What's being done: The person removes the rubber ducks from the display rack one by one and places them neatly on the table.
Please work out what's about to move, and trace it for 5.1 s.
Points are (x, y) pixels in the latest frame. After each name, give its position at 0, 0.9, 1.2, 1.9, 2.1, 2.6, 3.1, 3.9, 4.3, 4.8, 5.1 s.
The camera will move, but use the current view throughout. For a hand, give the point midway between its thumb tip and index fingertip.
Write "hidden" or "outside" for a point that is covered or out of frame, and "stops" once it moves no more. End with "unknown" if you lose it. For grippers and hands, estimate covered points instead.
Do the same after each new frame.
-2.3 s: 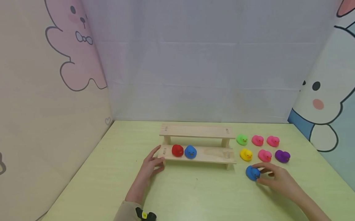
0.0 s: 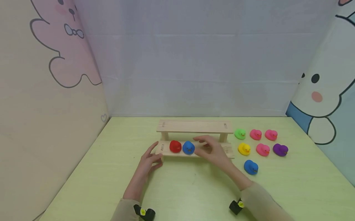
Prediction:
blue rubber duck: (189, 148) (188, 148) (188, 148) (188, 148) (188, 147) (188, 147) (188, 148) (188, 150) (190, 150) (210, 155) (224, 155)
right hand: (194, 145) (186, 148) (186, 148) (186, 148) (186, 148) (187, 147) (187, 148) (188, 149) (189, 150) (210, 155) (226, 154)

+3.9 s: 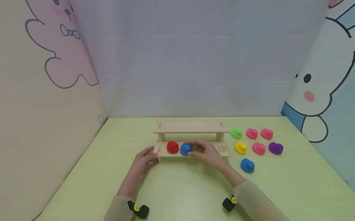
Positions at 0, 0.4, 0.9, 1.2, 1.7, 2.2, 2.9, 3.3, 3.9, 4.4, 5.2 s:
blue rubber duck: (186, 149) (187, 149) (207, 154) (221, 153) (245, 151) (264, 154) (267, 163) stops
right hand: (185, 149) (187, 149) (207, 154) (222, 153) (246, 151) (265, 154) (267, 164) (268, 167) (268, 167) (268, 167) (268, 164)

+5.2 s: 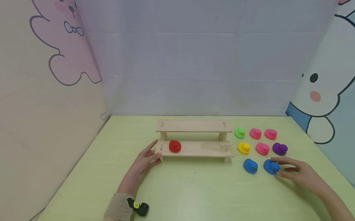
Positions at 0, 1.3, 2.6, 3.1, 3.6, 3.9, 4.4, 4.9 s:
red rubber duck: (175, 146) (175, 146) (175, 146) (175, 146) (177, 146) (182, 147) (198, 147) (219, 147)
right hand: (272, 165) (213, 139) (174, 145) (174, 146) (176, 147) (182, 147) (199, 148) (221, 148)

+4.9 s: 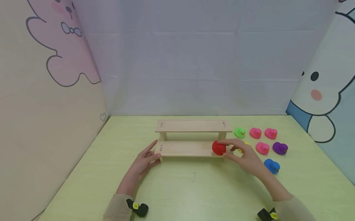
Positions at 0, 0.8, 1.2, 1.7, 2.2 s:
red rubber duck: (219, 147) (264, 149) (279, 150) (288, 158) (290, 164)
right hand: (221, 148) (266, 149) (281, 151) (290, 158) (291, 164)

